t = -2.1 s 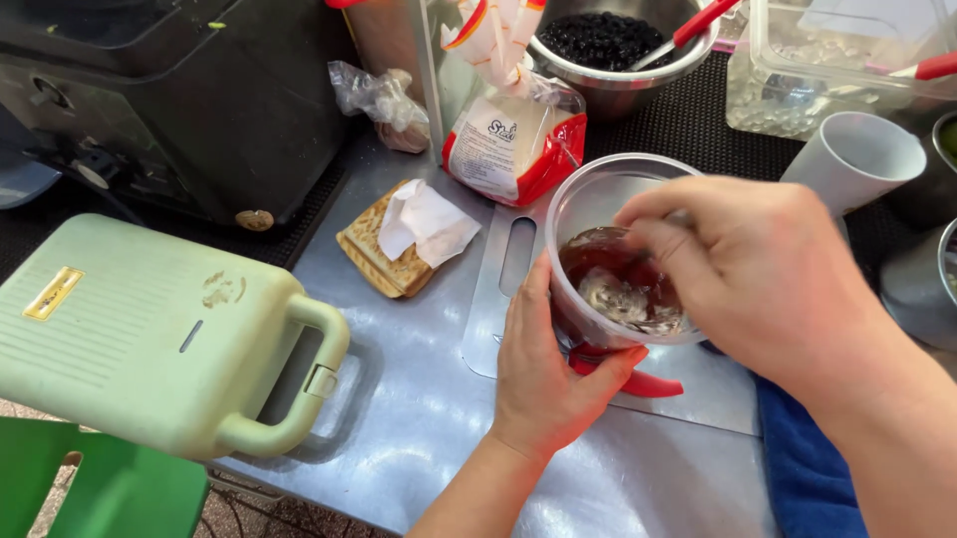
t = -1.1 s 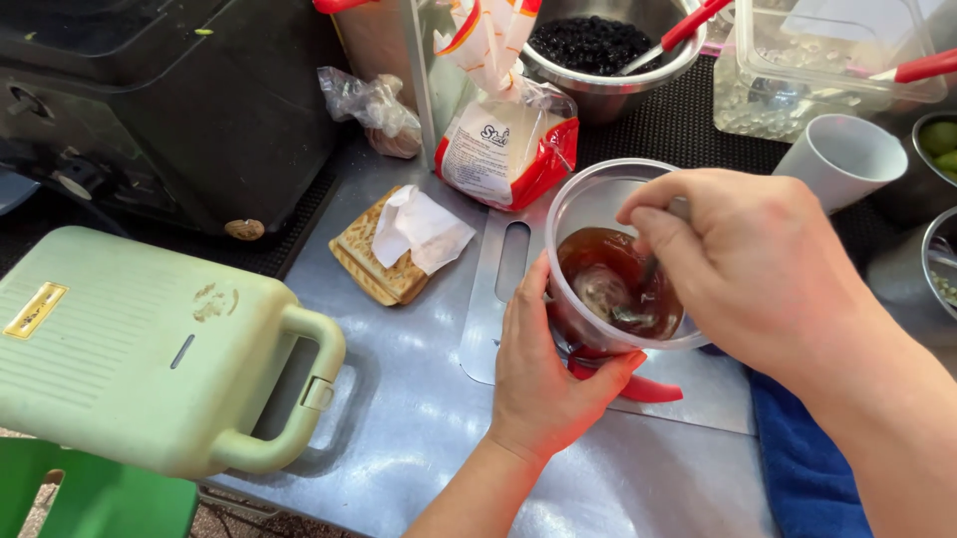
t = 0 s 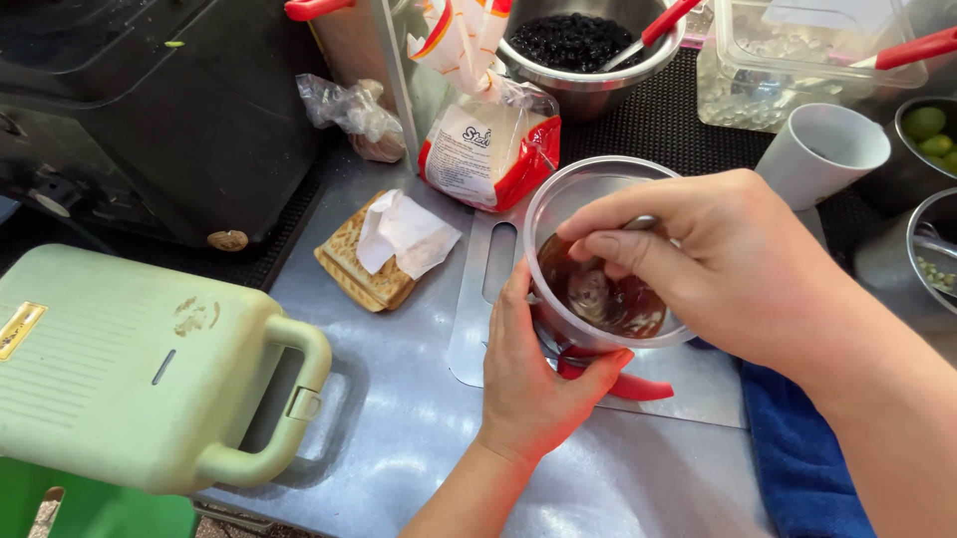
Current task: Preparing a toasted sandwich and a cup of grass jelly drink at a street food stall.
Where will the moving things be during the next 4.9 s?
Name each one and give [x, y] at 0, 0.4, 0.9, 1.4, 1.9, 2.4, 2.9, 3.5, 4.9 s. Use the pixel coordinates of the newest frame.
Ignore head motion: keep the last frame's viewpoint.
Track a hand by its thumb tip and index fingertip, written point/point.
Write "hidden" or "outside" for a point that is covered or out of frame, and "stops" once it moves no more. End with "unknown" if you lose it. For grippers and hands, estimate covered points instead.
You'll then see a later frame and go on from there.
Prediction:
clear plastic cup: [607, 259] [608, 257] [603, 260] [612, 262] [612, 262] [628, 266] [620, 269] [601, 256] [619, 261]
long metal spoon: [621, 269] [634, 266] [624, 262] [634, 274] [625, 268] [642, 268] [635, 265] [611, 274] [653, 279]
small red-handled knife: [595, 375] [595, 375] [595, 375] [505, 377] [427, 392] stops
left hand: [627, 353]/[531, 251] [627, 357]/[532, 252] [624, 362]/[535, 248] [522, 371]/[510, 236] [567, 338]/[512, 215] [666, 372]/[593, 202] [650, 365]/[574, 212] [641, 360]/[562, 209] [629, 382]/[601, 250]
right hand: [608, 234]/[582, 225] [612, 234]/[593, 227] [611, 233]/[591, 225] [617, 232]/[602, 223] [606, 244]/[587, 229] [609, 247]/[582, 236] [607, 247]/[591, 241] [583, 248]/[570, 236] [652, 260]/[632, 248]

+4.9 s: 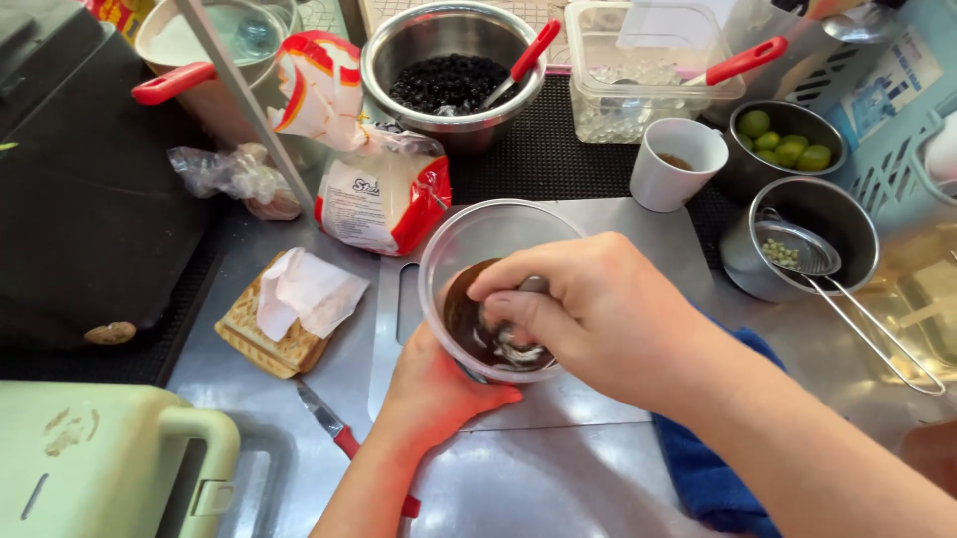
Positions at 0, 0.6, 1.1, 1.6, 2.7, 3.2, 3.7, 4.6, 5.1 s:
long metal spoon: [516, 314] [521, 302] [525, 302] [512, 301] [533, 305] [526, 288] [499, 287] [511, 294] [513, 286]
left hand: [526, 400]/[488, 277] [529, 398]/[492, 278] [531, 401]/[496, 288] [529, 399]/[495, 288] [560, 387]/[454, 213] [535, 361]/[465, 185] [540, 361]/[455, 182] [536, 376]/[462, 197] [537, 376]/[477, 205]
right hand: [511, 297]/[496, 286] [507, 288]/[489, 277] [499, 287]/[483, 275] [495, 286]/[477, 276] [504, 283]/[491, 280] [501, 275]/[491, 269] [482, 268]/[472, 263] [511, 291]/[494, 278] [500, 280]/[484, 276]

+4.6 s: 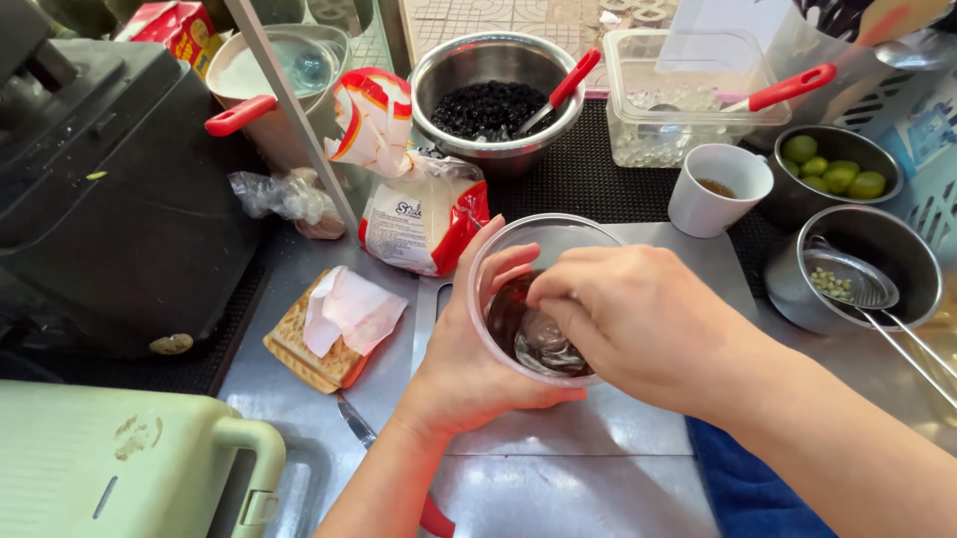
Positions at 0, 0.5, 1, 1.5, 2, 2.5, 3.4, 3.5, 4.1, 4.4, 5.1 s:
clear plastic cup: [544, 303] [540, 301] [542, 303] [543, 297] [542, 300] [538, 324] [553, 326] [552, 328] [544, 319] stops
long metal spoon: [547, 317] [549, 310] [557, 304] [556, 295] [560, 304] [559, 316] [564, 296] [572, 317] [570, 313] [558, 306] [570, 306]
left hand: [572, 399]/[499, 221] [573, 400]/[513, 229] [574, 399]/[515, 230] [574, 393]/[513, 228] [564, 395]/[516, 227] [546, 393]/[549, 240] [559, 386]/[562, 243] [556, 388]/[562, 246] [552, 388]/[547, 227] [551, 388]/[548, 227] [551, 382]/[536, 224]
right hand: [548, 314]/[531, 301] [537, 303]/[521, 298] [539, 297]/[526, 286] [529, 282]/[520, 274] [541, 282]/[526, 284] [532, 285]/[517, 285] [544, 270]/[528, 271] [547, 269]/[531, 274] [536, 272]/[517, 272] [534, 274]/[518, 276] [534, 269]/[527, 279]

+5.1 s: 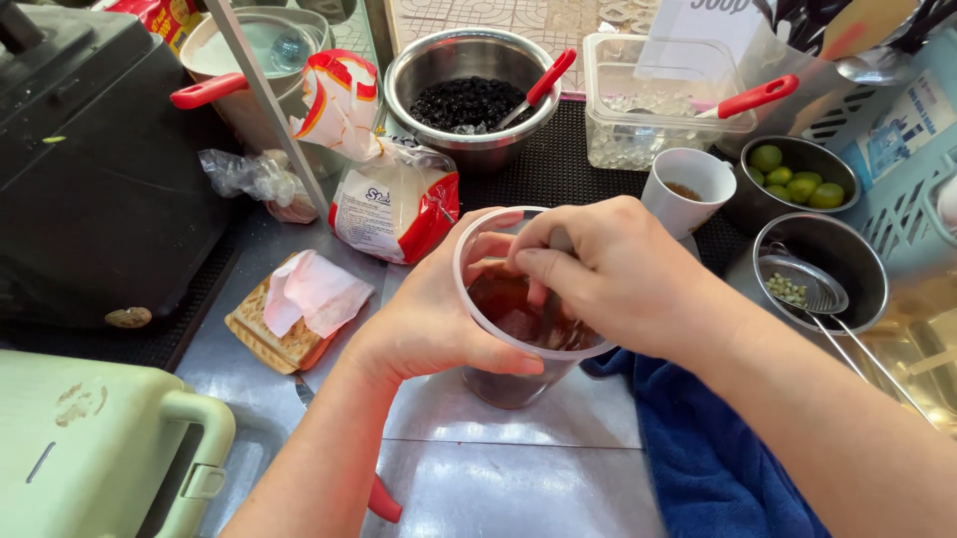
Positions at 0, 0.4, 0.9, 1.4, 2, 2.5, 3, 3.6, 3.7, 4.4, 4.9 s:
clear plastic cup: [526, 305] [524, 308] [526, 304] [522, 304] [521, 304] [521, 305] [527, 318] [524, 333] [527, 328] [525, 319] [525, 320]
long metal spoon: [552, 299] [525, 293] [545, 294] [534, 281] [533, 283] [522, 284] [557, 270] [552, 284] [536, 273] stops
left hand: [529, 371]/[523, 218] [529, 377]/[529, 220] [534, 374]/[529, 216] [530, 374]/[527, 216] [528, 374]/[519, 215] [529, 373]/[522, 216] [528, 352]/[542, 223] [497, 353]/[547, 262] [500, 356]/[542, 269] [504, 347]/[552, 244] [504, 359]/[552, 262]
right hand: [518, 261]/[511, 271] [513, 264]/[502, 267] [516, 258]/[502, 263] [519, 254]/[505, 255] [521, 252]/[508, 258] [518, 252]/[506, 258] [532, 232]/[519, 243] [527, 244]/[514, 259] [529, 242]/[513, 254] [531, 245]/[519, 253] [524, 240]/[511, 248]

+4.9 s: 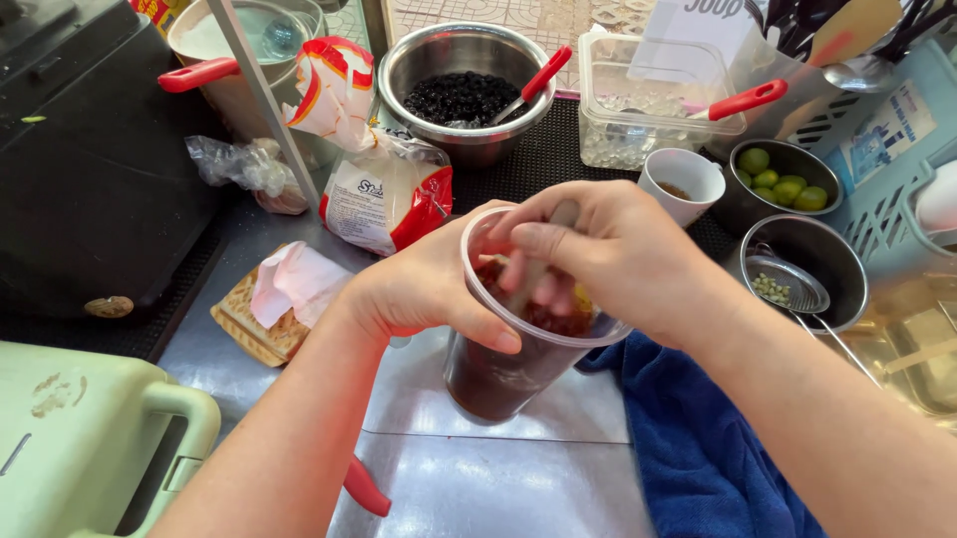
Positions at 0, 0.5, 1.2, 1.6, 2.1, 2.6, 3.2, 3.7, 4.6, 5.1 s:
clear plastic cup: [526, 312] [515, 295] [512, 265] [456, 245] [444, 198] [473, 162] [475, 159] [465, 160] [466, 189] [462, 174]
long metal spoon: [535, 269] [550, 277] [583, 262] [709, 170] [429, 259] stops
red-handled perforated ladle: [523, 97] [523, 97] [523, 97] [523, 97] [523, 97] [505, 84] [497, 60] [487, 79] [517, 36] [505, 106]
left hand: [506, 351]/[553, 255] [511, 346]/[533, 209] [525, 327]/[501, 187] [488, 285]/[414, 174] [471, 250]/[389, 136] [488, 194]/[421, 107] [486, 193]/[424, 107] [478, 197]/[420, 109] [490, 175]/[420, 130] [497, 186]/[416, 114]
right hand: [525, 232]/[511, 241] [525, 236]/[512, 245] [565, 263]/[547, 252] [785, 166]/[741, 161] [579, 138]/[594, 138] [515, 77]/[522, 68] [502, 65]/[497, 61] [493, 84]/[492, 82] outside [525, 120]/[519, 106]

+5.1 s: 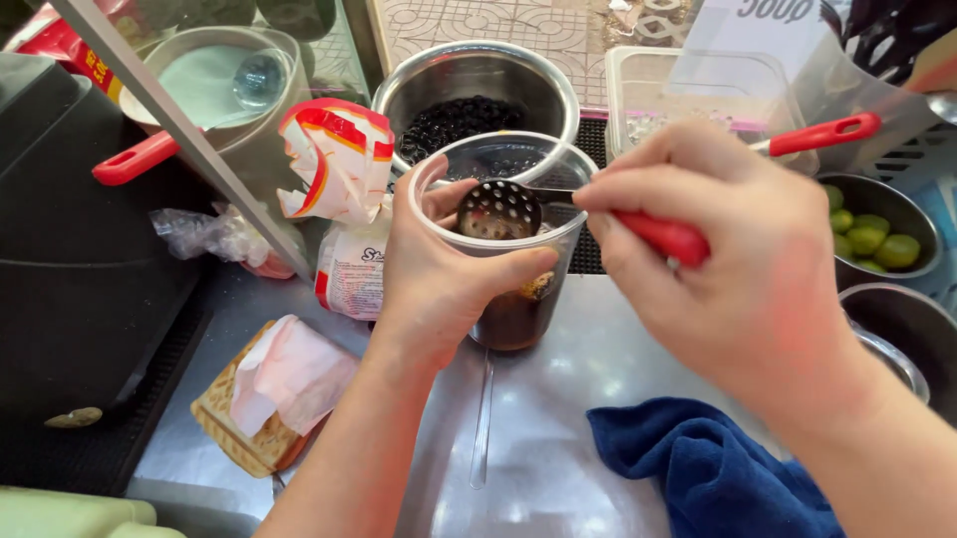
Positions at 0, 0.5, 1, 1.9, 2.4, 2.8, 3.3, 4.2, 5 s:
clear plastic cup: [505, 239] [521, 240] [513, 231] [519, 238] [523, 234] [506, 241] [516, 246] [725, 476] hidden
red-handled perforated ladle: [583, 205] [573, 93] [550, 114] [539, 121] [577, 106] [606, 98] [657, 132] [695, 203] hidden
left hand: [552, 261]/[447, 159] [548, 271]/[463, 158] [533, 269]/[468, 155] [540, 278]/[475, 152] [547, 271]/[477, 153] [535, 248]/[450, 155] [543, 282]/[456, 160] outside/[680, 327] unknown
right hand: [605, 209]/[598, 192] [579, 91]/[575, 82] [565, 71]/[558, 80] [554, 89]/[548, 97] [611, 50]/[612, 60] [712, 1]/[688, 40] [716, 154]/[702, 140] [932, 507]/[896, 418] unknown

